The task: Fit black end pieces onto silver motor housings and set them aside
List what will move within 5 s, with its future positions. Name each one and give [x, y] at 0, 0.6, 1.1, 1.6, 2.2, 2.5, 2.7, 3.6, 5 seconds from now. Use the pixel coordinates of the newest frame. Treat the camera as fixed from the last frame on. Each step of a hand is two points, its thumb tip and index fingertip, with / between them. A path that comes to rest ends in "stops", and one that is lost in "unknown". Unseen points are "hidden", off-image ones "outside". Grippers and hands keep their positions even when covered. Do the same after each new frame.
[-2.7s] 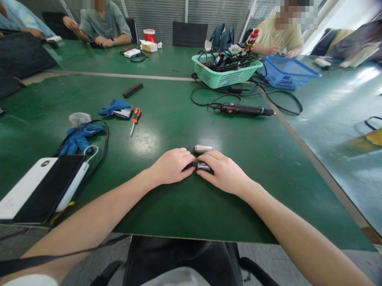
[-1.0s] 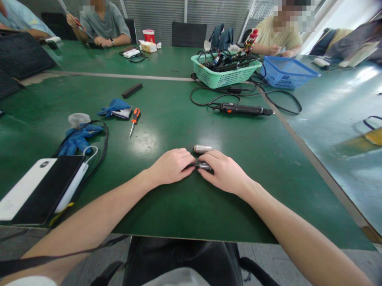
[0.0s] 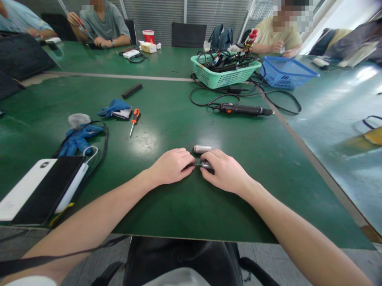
silver cylindrical motor housing: [207, 165] [207, 165] [207, 165] [201, 165] [207, 174] [212, 181] [216, 181] [212, 178] hidden
right hand: [205, 168]/[202, 164] [204, 168]/[201, 161] [203, 168]/[200, 160] [199, 168]/[196, 165] [200, 173]/[198, 169] [202, 176]/[200, 170] [206, 178]/[202, 170] [205, 176]/[200, 173] [255, 134]/[261, 123]

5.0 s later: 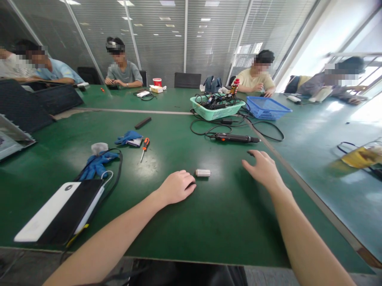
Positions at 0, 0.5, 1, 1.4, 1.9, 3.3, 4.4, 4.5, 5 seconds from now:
silver cylindrical motor housing: [203, 173] [203, 174] [205, 182] [204, 185] stops
right hand: [244, 160]/[247, 152] [202, 179]/[199, 170] [203, 187]/[200, 180] [199, 189]/[197, 184] [201, 189]/[200, 185] [204, 189]/[201, 184] [201, 189]/[200, 185] stops

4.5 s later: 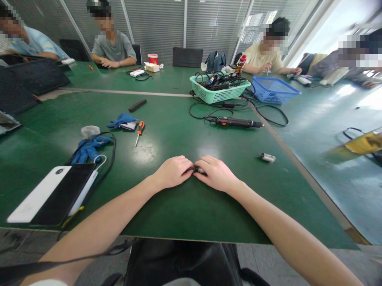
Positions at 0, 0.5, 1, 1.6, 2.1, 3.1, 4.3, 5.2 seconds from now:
silver cylindrical motor housing: [201, 171] [201, 172] [200, 171] [208, 166] [223, 157] [222, 156] [244, 147] [248, 146]
right hand: [196, 173]/[195, 170] [195, 174]/[196, 171] [196, 173]/[196, 173] [204, 166]/[203, 167] [219, 158]/[218, 158] [219, 156]/[218, 156] [240, 148]/[241, 148] [241, 148]/[248, 148]

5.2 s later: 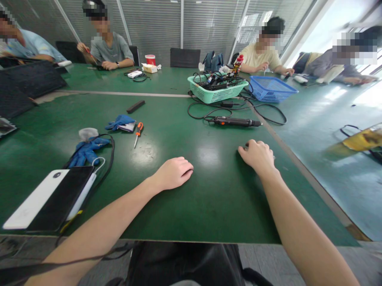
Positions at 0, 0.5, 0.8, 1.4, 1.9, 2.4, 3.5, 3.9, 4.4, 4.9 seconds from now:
silver cylindrical motor housing: hidden hidden hidden hidden hidden [206, 153] [199, 161] stops
silver cylindrical motor housing: [248, 145] [248, 150] [247, 150] [245, 150] [238, 151] [208, 164] [201, 171] stops
left hand: [191, 171]/[191, 173] [191, 172]/[190, 174] [191, 172]/[190, 174] [191, 172]/[190, 174] [186, 166]/[186, 168] [185, 165]/[185, 166] [192, 174]/[191, 173] [192, 174]/[190, 173] [192, 175]/[190, 173] [188, 173]/[189, 172]
right hand: [241, 147]/[247, 147] [239, 151]/[251, 152] [239, 152]/[246, 152] [241, 154]/[246, 146] [234, 152]/[238, 150] [206, 168]/[201, 159] [199, 177]/[194, 166] stops

